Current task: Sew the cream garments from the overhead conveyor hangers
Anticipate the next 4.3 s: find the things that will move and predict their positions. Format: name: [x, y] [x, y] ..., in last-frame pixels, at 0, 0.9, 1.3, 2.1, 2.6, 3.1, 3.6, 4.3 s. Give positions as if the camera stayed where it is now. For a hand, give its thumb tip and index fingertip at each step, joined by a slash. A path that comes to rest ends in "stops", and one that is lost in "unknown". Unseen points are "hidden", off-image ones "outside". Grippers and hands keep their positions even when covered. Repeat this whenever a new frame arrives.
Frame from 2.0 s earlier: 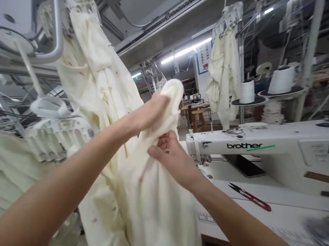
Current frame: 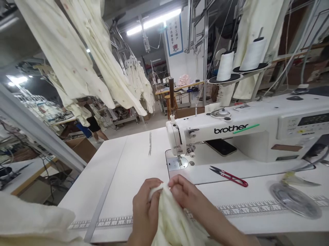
cream printed garment: [170, 222] [182, 201] [186, 208] [187, 205] [187, 204] [189, 210] [187, 203] [186, 203]
left hand: [158, 189]/[162, 188] [179, 166]/[180, 171] [177, 163]/[178, 166] [176, 161]/[177, 164] [176, 160]/[177, 162] [175, 159]/[175, 159] stops
right hand: [167, 191]/[171, 194] [185, 167]/[187, 171] [185, 163]/[185, 166] [188, 162]/[187, 164] [188, 161]/[187, 163] [186, 160]/[186, 161] [183, 159]/[186, 163] [192, 156]/[189, 162]

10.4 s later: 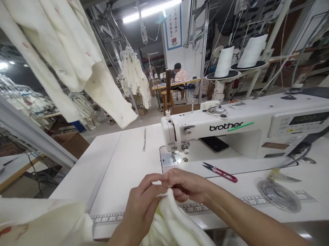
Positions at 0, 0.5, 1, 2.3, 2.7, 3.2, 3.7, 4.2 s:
cream printed garment: [172, 224] [172, 213] [179, 203] [178, 189] [178, 188] [179, 195] [181, 201] [181, 198]
left hand: [156, 193]/[168, 194] [161, 179]/[162, 179] [177, 171]/[175, 171] [171, 157]/[171, 161] [170, 157]/[171, 160] [170, 155]/[172, 156] [170, 155]/[171, 152] [170, 155]/[170, 153]
right hand: [167, 187]/[172, 187] [168, 188]/[169, 186] [180, 168]/[182, 174] [182, 156]/[182, 160] [182, 156]/[183, 159] [184, 158]/[182, 160] [182, 156]/[181, 158] [186, 151]/[184, 153]

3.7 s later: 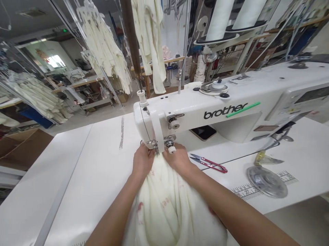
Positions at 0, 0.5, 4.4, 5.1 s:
right hand: [166, 149]/[165, 151] [171, 145]/[169, 146] unknown

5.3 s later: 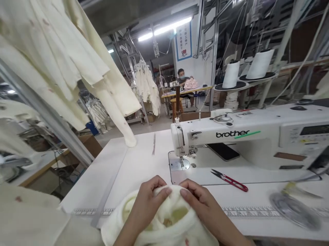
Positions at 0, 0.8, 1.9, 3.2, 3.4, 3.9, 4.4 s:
cream printed garment: [164, 222] [187, 225] [184, 205] [187, 204] [187, 206] [189, 211] [189, 202]
left hand: [171, 189]/[170, 194] [186, 201]/[194, 203] [181, 167]/[181, 169] [179, 162]/[181, 164] stops
right hand: [180, 189]/[179, 199] [192, 197]/[193, 201] [188, 166]/[190, 171] [189, 162]/[190, 166] [188, 162]/[190, 165] [188, 161]/[188, 163] [193, 158]/[191, 158]

